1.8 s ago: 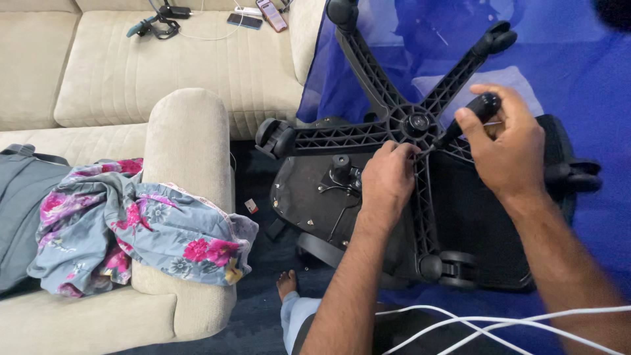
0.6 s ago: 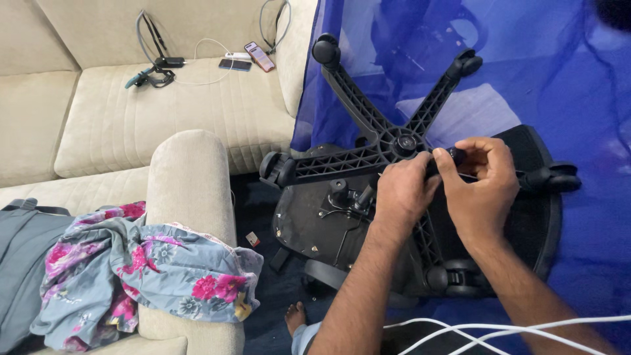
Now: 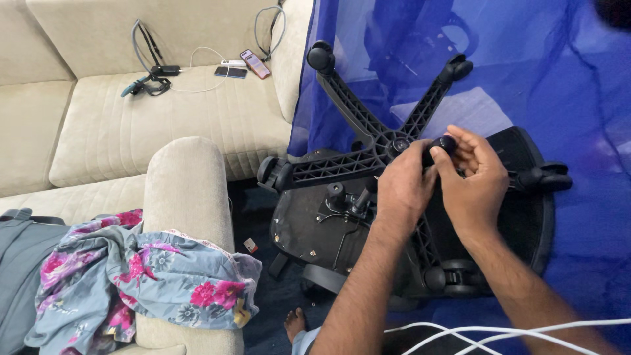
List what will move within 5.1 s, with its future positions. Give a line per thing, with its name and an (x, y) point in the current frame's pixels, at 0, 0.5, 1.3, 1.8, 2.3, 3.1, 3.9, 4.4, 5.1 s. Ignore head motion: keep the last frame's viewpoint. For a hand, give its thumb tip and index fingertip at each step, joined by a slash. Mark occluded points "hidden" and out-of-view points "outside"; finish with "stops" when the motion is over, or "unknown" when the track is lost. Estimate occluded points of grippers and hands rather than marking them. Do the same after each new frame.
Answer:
black-handled screwdriver: (429, 157) (427, 155) (428, 151) (434, 150) (431, 152) (430, 156) (429, 158) (429, 164) (458, 162)
left hand: (436, 167)/(428, 144) (435, 168)/(423, 148) (439, 163)/(430, 133) (445, 158)/(436, 129) (444, 161)/(432, 134) (420, 165)/(428, 147) (424, 169)/(425, 150) (418, 179)/(409, 156) (364, 198)/(396, 212)
right hand: (436, 150)/(450, 127) (434, 144)/(446, 128) (436, 140)/(442, 117) (448, 136)/(459, 125) (440, 140)/(450, 123) (454, 139)/(454, 122) (446, 148)/(448, 129) (433, 163)/(455, 131) (471, 150)/(508, 132)

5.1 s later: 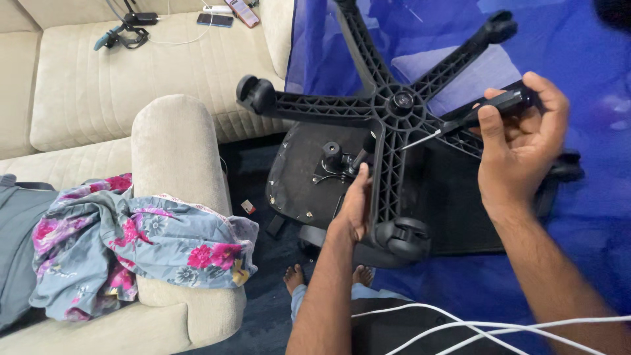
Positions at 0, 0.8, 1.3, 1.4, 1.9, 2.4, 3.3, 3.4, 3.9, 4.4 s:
black-handled screwdriver: (467, 120) (398, 110) (358, 115) (356, 113) (357, 111) (357, 109) (357, 108) (357, 109) (357, 105) (358, 103)
black five-leg office chair base with casters: (402, 102) (394, 111) (389, 124) stops
left hand: (363, 163)/(396, 177) (293, 163)/(316, 147) (343, 148)/(341, 149) (349, 135)/(343, 128) (361, 122)/(349, 100) (365, 117)/(352, 94) (368, 116)/(351, 88) (369, 116)/(352, 86) (371, 113)/(354, 79) (372, 108)/(356, 75)
right hand: (483, 107)/(526, 84) (416, 103)/(446, 72) (365, 109)/(378, 73) (370, 110)/(378, 70) (367, 100)/(371, 67) (364, 95)/(370, 71) (363, 97)/(369, 77) (363, 93)/(366, 71) (364, 92)/(367, 69) (365, 90)/(367, 65)

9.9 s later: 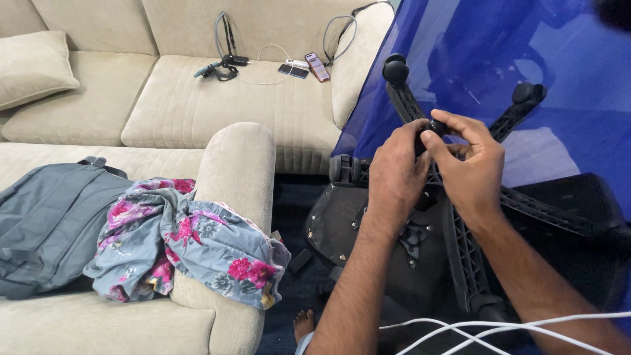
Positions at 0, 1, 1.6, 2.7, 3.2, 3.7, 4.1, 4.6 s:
black-handled screwdriver: (419, 141) (421, 141) (421, 140) (440, 155) (429, 160) (430, 151) (438, 144) (438, 141)
left hand: (431, 151)/(422, 121) (429, 148)/(424, 119) (432, 147)/(422, 118) (425, 175)/(426, 154) (431, 173)/(427, 149) (438, 159)/(432, 137) (448, 153)/(442, 123) (449, 146)/(441, 121)
right hand: (427, 136)/(435, 114) (426, 136)/(433, 115) (431, 136)/(434, 115) (451, 150)/(479, 119) (439, 156)/(458, 125) (439, 146)/(448, 118) (454, 140)/(453, 118) (448, 136)/(450, 116)

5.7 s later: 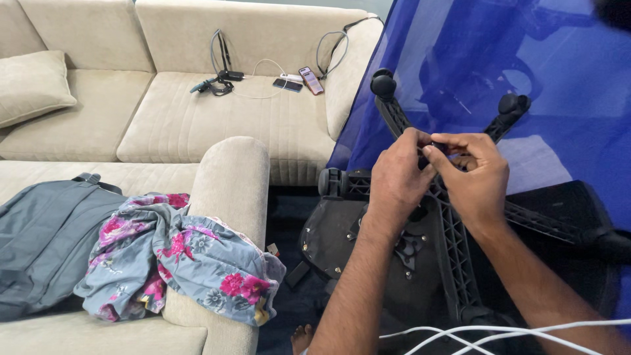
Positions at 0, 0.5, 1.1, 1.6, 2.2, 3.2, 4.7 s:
right hand: (430, 152)/(439, 139) (433, 150)/(438, 135) (433, 148)/(435, 130) (429, 149)/(428, 128) (426, 149)/(432, 133) stops

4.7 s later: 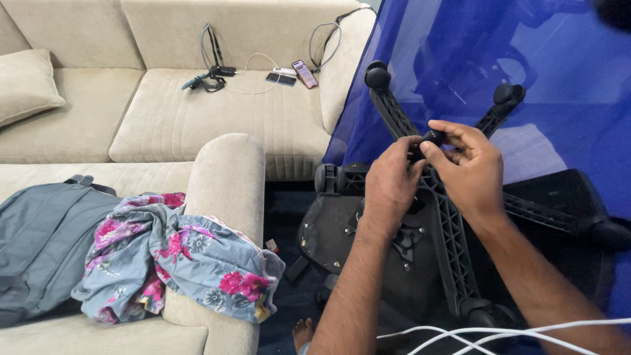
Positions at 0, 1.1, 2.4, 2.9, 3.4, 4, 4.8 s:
black-handled screwdriver: (417, 151) (450, 154) (437, 160) (432, 158) (439, 162) (434, 163) (430, 164)
left hand: (426, 161)/(419, 140) (417, 164)/(434, 137) (444, 169)/(436, 150) (438, 165)/(433, 144) (437, 173)/(430, 158) (439, 174)/(430, 160) (437, 172)/(428, 163)
right hand: (428, 145)/(432, 124) (460, 149)/(482, 115) (450, 151)/(456, 133) (441, 156)/(445, 135) (449, 149)/(458, 162) (437, 156)/(445, 162) (441, 170)/(431, 165)

